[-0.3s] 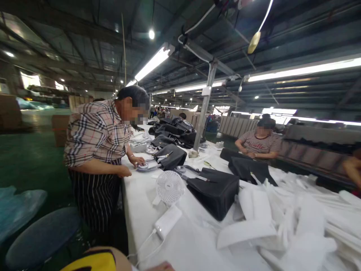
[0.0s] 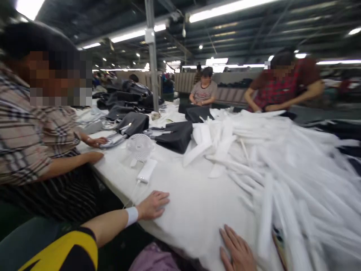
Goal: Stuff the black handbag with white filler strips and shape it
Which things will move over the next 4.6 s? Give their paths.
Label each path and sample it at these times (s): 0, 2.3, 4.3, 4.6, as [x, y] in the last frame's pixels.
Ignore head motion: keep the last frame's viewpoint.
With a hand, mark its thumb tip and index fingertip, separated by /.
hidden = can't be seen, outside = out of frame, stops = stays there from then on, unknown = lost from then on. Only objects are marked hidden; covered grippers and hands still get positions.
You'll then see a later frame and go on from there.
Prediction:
black handbag: [175, 136] [179, 134] [252, 225] [240, 223]
left hand: [165, 219]/[169, 209] [170, 138]/[171, 143] [219, 164]/[217, 173] [193, 161]/[193, 169]

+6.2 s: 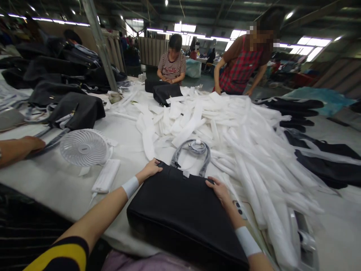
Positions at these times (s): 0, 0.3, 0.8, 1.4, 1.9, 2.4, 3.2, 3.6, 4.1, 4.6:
black handbag: [182, 212] [183, 214] [186, 194] [182, 199] [180, 197] [179, 208] [176, 205] [178, 205] [178, 202] [178, 209]
rolled white filler strip: hidden hidden hidden hidden hidden hidden [259, 192] [267, 126] [269, 113] [174, 177]
left hand: [165, 169]/[161, 163] [162, 168]/[156, 168] [163, 170]/[158, 158] [147, 210]/[153, 191] [158, 180]/[156, 175] [165, 188]/[164, 173] [181, 212]/[188, 196] [181, 212]/[188, 195] [180, 213]/[187, 194] [184, 216]/[181, 190]
right hand: [207, 180]/[209, 177] [215, 185]/[218, 181] [215, 198]/[221, 186] [208, 228]/[209, 218] [200, 189]/[206, 194] [200, 198]/[205, 204] [252, 190]/[257, 188] [256, 140]/[258, 142] [265, 126]/[265, 130] [194, 189]/[191, 182]

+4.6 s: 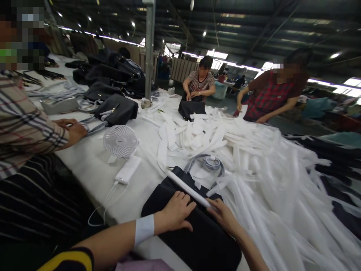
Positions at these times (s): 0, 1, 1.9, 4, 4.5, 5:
black handbag: [189, 222] [190, 221] [189, 217] hidden [191, 210] [178, 223]
left hand: [194, 231]/[195, 204] [197, 228]/[185, 207] [171, 183]/[168, 186] unknown
right hand: [207, 207]/[204, 199] [230, 239]/[240, 259] [200, 217]/[207, 208] unknown

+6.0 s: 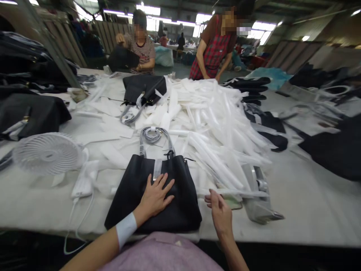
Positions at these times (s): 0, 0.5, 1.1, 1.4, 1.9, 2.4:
black handbag: [155, 194] [162, 192] stops
left hand: [175, 195]/[177, 180] [135, 182]/[127, 170] [130, 184]/[122, 178] [129, 187]/[121, 181] [126, 184]/[123, 183] [126, 184]/[123, 188]
right hand: [213, 189]/[209, 191] [184, 185]/[195, 178] [186, 189]/[194, 180] [186, 189]/[194, 182] [188, 186]/[198, 190] [192, 187]/[198, 191]

